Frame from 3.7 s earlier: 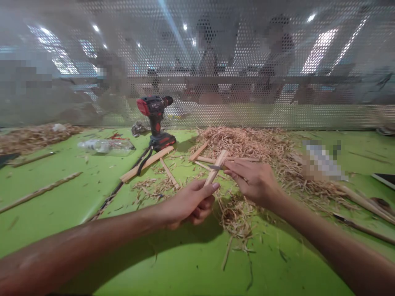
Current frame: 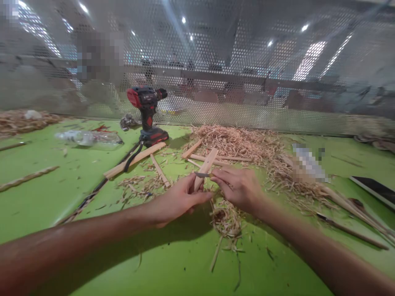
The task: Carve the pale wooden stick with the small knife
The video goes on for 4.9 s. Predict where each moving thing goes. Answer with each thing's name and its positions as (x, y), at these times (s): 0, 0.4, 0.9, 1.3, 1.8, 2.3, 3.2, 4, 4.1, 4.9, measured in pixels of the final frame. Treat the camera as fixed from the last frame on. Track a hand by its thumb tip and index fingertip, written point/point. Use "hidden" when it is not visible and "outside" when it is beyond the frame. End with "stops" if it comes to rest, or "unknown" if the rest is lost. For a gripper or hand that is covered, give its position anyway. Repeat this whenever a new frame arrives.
pale flat wooden stick: (205, 169) (215, 185) (202, 170) (202, 170) (204, 170) (209, 174) (185, 154) (188, 164) (207, 165) (191, 161)
small carving knife: (207, 175) (254, 142) (207, 175) (204, 179) (209, 171) (258, 132) (193, 158) (196, 142) (197, 144) (200, 158)
left hand: (217, 193)/(206, 189) (221, 212)/(205, 208) (213, 195)/(200, 189) (214, 201)/(200, 192) (214, 199)/(199, 190) (216, 210)/(202, 199) (200, 162)/(186, 181) (206, 176)/(191, 192) (214, 187)/(197, 204) (205, 172)/(191, 185)
right hand: (214, 176)/(209, 175) (252, 144)/(244, 147) (212, 178)/(203, 175) (211, 182)/(203, 178) (217, 172)/(210, 167) (255, 131)/(253, 133) (199, 151)/(200, 157) (209, 133)/(209, 138) (226, 124)/(227, 130) (211, 145)/(212, 152)

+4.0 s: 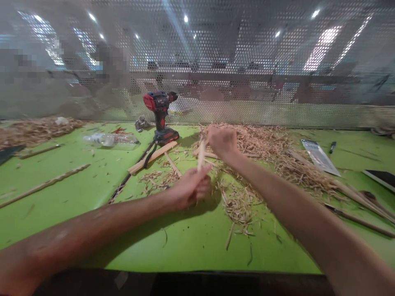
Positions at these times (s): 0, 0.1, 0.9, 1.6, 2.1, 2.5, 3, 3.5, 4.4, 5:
pale flat wooden stick: (201, 160) (218, 160) (204, 157) (209, 160) (206, 158) (212, 160) (206, 160) (232, 174) (204, 158) (207, 157)
small carving knife: (206, 140) (207, 142) (211, 154) (233, 129) (214, 152) (238, 126) (212, 153) (212, 154) (211, 157) (227, 147)
left hand: (218, 170)/(205, 184) (226, 179)/(211, 194) (217, 167)/(205, 178) (222, 173)/(206, 184) (218, 170)/(205, 183) (220, 174)/(204, 186) (219, 169)/(206, 181) (232, 192)/(219, 201) (218, 168)/(205, 177) (221, 169)/(206, 177)
right hand: (218, 131)/(218, 136) (234, 122)/(235, 128) (221, 142)/(221, 148) (239, 132)/(237, 135) (224, 142)/(224, 147) (244, 129)/(241, 130) (224, 144)/(222, 149) (241, 138)/(239, 140) (222, 150)/(221, 157) (228, 145)/(226, 149)

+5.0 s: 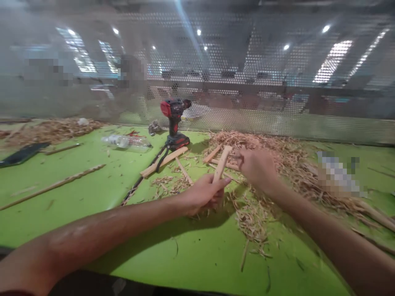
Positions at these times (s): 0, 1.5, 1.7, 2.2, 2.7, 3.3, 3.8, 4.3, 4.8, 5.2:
pale flat wooden stick: (220, 167) (222, 168) (220, 165) (221, 175) (221, 169) (217, 166) (225, 172) (221, 172) (222, 173) (218, 170)
small carving knife: (238, 157) (246, 141) (223, 173) (230, 149) (226, 150) (220, 152) (230, 163) (226, 155) (228, 165) (225, 159)
left hand: (235, 180)/(218, 188) (235, 189)/(217, 193) (236, 187)/(218, 189) (244, 206)/(224, 197) (239, 189)/(215, 197) (234, 185)/(219, 192) (237, 192)/(215, 199) (234, 191)/(220, 198) (238, 190)/(221, 194) (231, 186)/(219, 191)
right hand: (241, 155)/(237, 159) (248, 141)/(246, 147) (233, 166)/(232, 171) (239, 150)/(235, 155) unknown

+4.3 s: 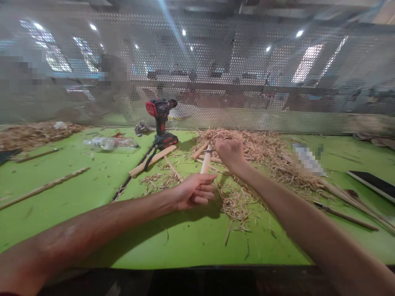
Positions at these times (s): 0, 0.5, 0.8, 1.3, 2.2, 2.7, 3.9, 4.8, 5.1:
small carving knife: (212, 150) (214, 158) (211, 153) (209, 152) (207, 150) hidden (211, 157) (211, 152) (212, 148)
left hand: (219, 180)/(205, 187) (221, 178)/(206, 184) (216, 175)/(205, 181) (217, 176)/(203, 180) (212, 173)/(201, 175) (218, 183)/(207, 188) (217, 179)/(204, 184) (214, 178)/(202, 183) (212, 178)/(202, 182)
right hand: (224, 143)/(223, 147) (225, 152)/(222, 156) (217, 144)/(218, 149) (236, 138)/(239, 141) (217, 144)/(216, 149) (235, 139)/(234, 141) (218, 144)/(221, 151) (222, 143)/(220, 148) (223, 141)/(222, 146)

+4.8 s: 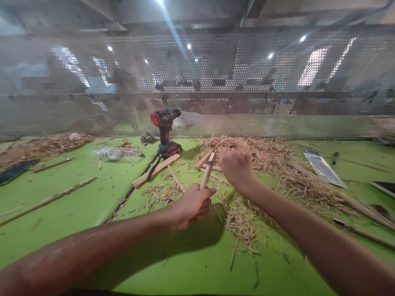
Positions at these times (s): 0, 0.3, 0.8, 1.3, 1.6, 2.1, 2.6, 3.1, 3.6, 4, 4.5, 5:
pale flat wooden stick: (207, 173) (206, 174) (209, 174) (207, 175) (205, 173) (210, 174) (214, 182) (212, 177) (232, 210) (216, 180) (211, 176) (221, 189)
small carving knife: (215, 162) (216, 157) (219, 164) (214, 168) (214, 164) (238, 155) (227, 168) (224, 162) (227, 162) (230, 162) (220, 163) hidden
left hand: (218, 191)/(205, 196) (216, 190)/(205, 195) (218, 192)/(206, 197) (215, 191)/(205, 197) (214, 186)/(204, 194) (217, 188)/(205, 195) (227, 198)/(213, 209) (224, 190)/(211, 197) (238, 215)/(218, 222) (229, 196)/(215, 203) (222, 191)/(211, 197) (231, 207)/(217, 209)
right hand: (225, 152)/(224, 157) (227, 150)/(225, 155) (228, 156)/(226, 161) (225, 157)/(224, 162) (224, 154)/(224, 158) (236, 156)/(241, 169) (232, 166)/(231, 176) (232, 151)/(233, 160) (244, 142)/(244, 144) (236, 161)/(231, 168) (227, 155)/(228, 161) (240, 149)/(239, 151)

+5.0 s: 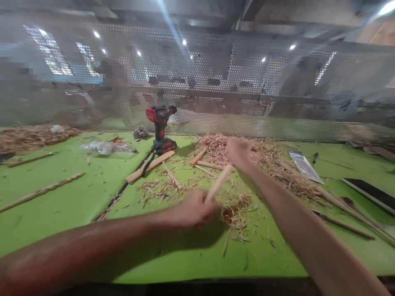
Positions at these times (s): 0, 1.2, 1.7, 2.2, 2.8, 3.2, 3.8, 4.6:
pale flat wooden stick: (218, 184) (208, 170) (206, 169) (223, 178) (211, 173) (205, 169) (203, 168) (208, 173)
small carving knife: hidden (237, 152) (211, 168) (213, 172) (215, 177) (209, 171) (208, 166) (231, 155)
left hand: (227, 200)/(213, 203) (218, 183)/(207, 190) (217, 180)/(207, 189) (228, 197)/(215, 201) (218, 188)/(209, 194) (214, 183)/(206, 188) (211, 180)/(205, 185) (218, 183)/(208, 189)
right hand: (235, 147)/(234, 149) (240, 153)/(237, 157) (220, 159)/(219, 165) unknown

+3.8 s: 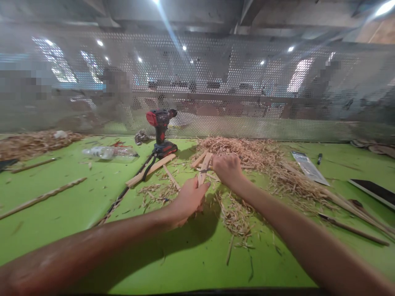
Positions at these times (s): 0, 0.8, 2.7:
pale flat wooden stick: (203, 171) (208, 176) (225, 191)
small carving knife: (208, 169) (231, 157) hidden
left hand: (211, 183)/(205, 189) (219, 187)/(209, 192) (231, 207)/(218, 208)
right hand: (219, 161)/(218, 164) (234, 158)/(233, 164) (245, 156)/(244, 160)

